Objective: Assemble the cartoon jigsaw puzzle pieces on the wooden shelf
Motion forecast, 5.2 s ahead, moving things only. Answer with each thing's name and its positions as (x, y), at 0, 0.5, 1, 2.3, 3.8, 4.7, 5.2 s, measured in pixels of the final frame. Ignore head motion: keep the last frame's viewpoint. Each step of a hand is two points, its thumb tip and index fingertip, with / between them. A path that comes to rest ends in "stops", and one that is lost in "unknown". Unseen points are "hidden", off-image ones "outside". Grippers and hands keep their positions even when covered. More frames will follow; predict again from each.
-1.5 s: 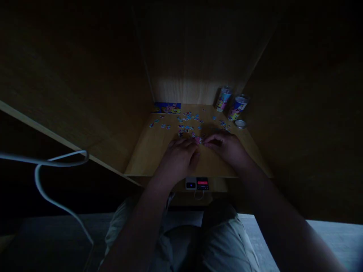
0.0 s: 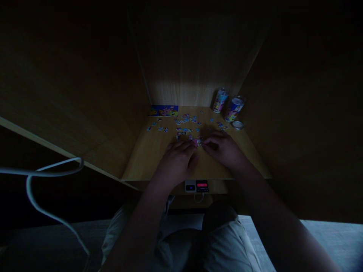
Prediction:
left hand: (196, 157)/(200, 150) (196, 156)/(199, 150) (196, 156)/(199, 150) (212, 178)/(209, 179) (196, 168)/(199, 171) (199, 165)/(203, 165) (198, 161)/(204, 155)
right hand: (204, 145)/(203, 147) (209, 142)/(202, 140) (208, 142)/(200, 142) (210, 116)/(206, 116) (215, 114)/(212, 114) (190, 128)/(181, 127) (203, 126)/(199, 126)

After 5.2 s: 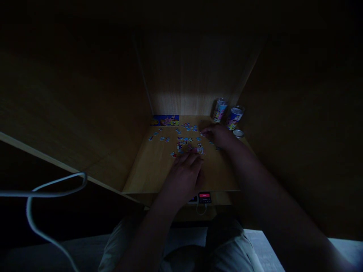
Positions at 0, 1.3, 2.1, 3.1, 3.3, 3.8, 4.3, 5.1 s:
small blue jigsaw piece: (201, 134) (203, 137) (199, 144) stops
left hand: (200, 171)/(206, 165) (200, 169)/(203, 158) (202, 168)/(202, 155) (201, 168)/(202, 155) (204, 171)/(206, 156) (205, 172)/(206, 156) (208, 174)/(207, 156) (207, 170)/(203, 151)
right hand: (205, 135)/(200, 135) (206, 138)/(201, 137) (199, 145)/(198, 143) (199, 148)/(199, 148) (200, 146)/(200, 145) (203, 152)/(202, 150) (203, 153)/(202, 150) (200, 149)/(200, 149)

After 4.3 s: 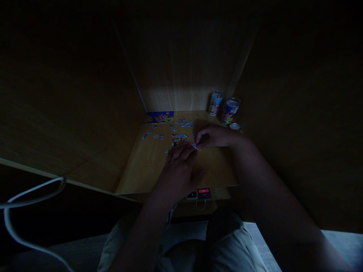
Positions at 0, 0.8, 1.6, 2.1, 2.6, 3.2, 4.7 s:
small blue jigsaw piece: (196, 142) (195, 140) (194, 134) stops
left hand: (203, 171)/(201, 152) (201, 167)/(197, 147) (198, 165)/(196, 149) (203, 169)/(200, 151) (197, 165)/(197, 155) (198, 167)/(198, 166) (199, 170)/(199, 167)
right hand: (197, 149)/(197, 146) (194, 146)/(195, 145) (190, 136)/(195, 141) (220, 103)/(214, 119) (230, 142)/(228, 140) (225, 144)/(221, 143) (213, 144)/(205, 139)

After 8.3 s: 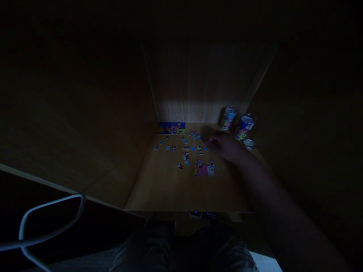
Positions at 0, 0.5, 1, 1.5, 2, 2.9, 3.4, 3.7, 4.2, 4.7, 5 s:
small blue and white jigsaw piece: hidden (221, 149) (221, 149) (221, 149) (218, 150) (209, 157) stops
right hand: (207, 143)/(208, 146) (222, 124)/(221, 135) unknown

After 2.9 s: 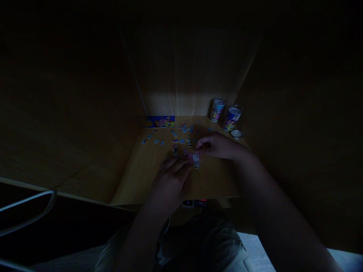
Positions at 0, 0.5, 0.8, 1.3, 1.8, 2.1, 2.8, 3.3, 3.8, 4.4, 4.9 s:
left hand: (186, 176)/(197, 167) (199, 184)/(203, 170) (201, 187)/(202, 169) (192, 173)/(196, 165) (195, 178)/(198, 166) (196, 180)/(198, 167) (196, 180)/(198, 167) (196, 180)/(198, 166) (196, 179)/(200, 170) (196, 180)/(199, 177) (196, 179)/(199, 178)
right hand: (195, 155)/(196, 155) (195, 157)/(197, 155) (195, 155)/(196, 155) (238, 109)/(231, 119) (238, 118)/(236, 124) (224, 121)/(224, 126) (218, 125)/(217, 125) (217, 125)/(217, 125) (216, 125)/(217, 126) stops

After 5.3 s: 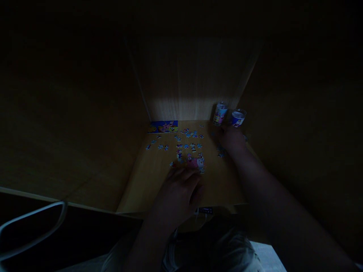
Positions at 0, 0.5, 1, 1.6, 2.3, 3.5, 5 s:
right hand: (218, 130)/(219, 130) (220, 128)/(219, 130) (221, 129)/(220, 130) (241, 112)/(233, 118) (250, 129)/(235, 144) (245, 132)/(238, 143) (243, 132)/(237, 144)

